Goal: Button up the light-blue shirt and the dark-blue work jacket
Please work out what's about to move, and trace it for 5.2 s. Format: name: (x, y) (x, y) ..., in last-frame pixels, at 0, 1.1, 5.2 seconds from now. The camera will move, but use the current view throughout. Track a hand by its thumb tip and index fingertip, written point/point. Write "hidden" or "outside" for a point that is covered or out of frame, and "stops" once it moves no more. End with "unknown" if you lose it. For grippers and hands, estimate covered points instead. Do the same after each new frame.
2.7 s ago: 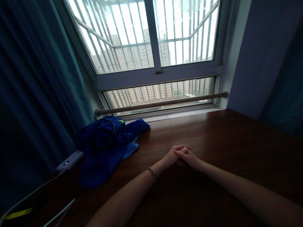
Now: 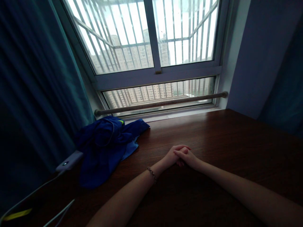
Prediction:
dark-blue work jacket with reflective stripes: (106, 145) (106, 145) (164, 146)
left hand: (187, 150)/(191, 150) (187, 150)/(191, 150) (115, 111)/(112, 108)
right hand: (174, 151)/(179, 164) (174, 150)/(179, 164) (221, 120)/(215, 124)

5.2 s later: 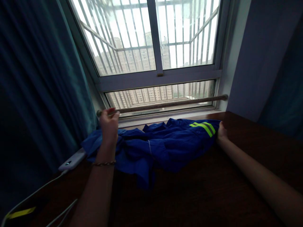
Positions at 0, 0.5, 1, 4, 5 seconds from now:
dark-blue work jacket with reflective stripes: (166, 146) (168, 148) (170, 144) (182, 156) (184, 141)
left hand: (120, 112)/(116, 108) (155, 152)/(155, 150) (145, 141)/(148, 132) (140, 120)/(133, 114) (153, 152)/(155, 149)
right hand: (221, 122)/(216, 126) (222, 122)/(217, 125) (215, 115)/(213, 114) (200, 118)/(200, 116) (203, 149)/(192, 142)

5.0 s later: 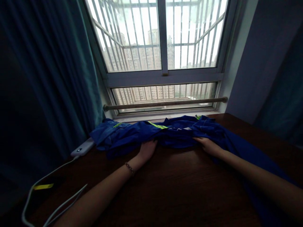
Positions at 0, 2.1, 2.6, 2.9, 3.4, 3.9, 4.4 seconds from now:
dark-blue work jacket with reflective stripes: (185, 136) (187, 171) (182, 171) (181, 170) (181, 167) stops
left hand: (156, 144)/(158, 141) (172, 121)/(171, 123) (172, 137)/(168, 133) (173, 138)/(173, 134) (178, 136)/(181, 134) (178, 136)/(180, 135) (176, 136)/(178, 136)

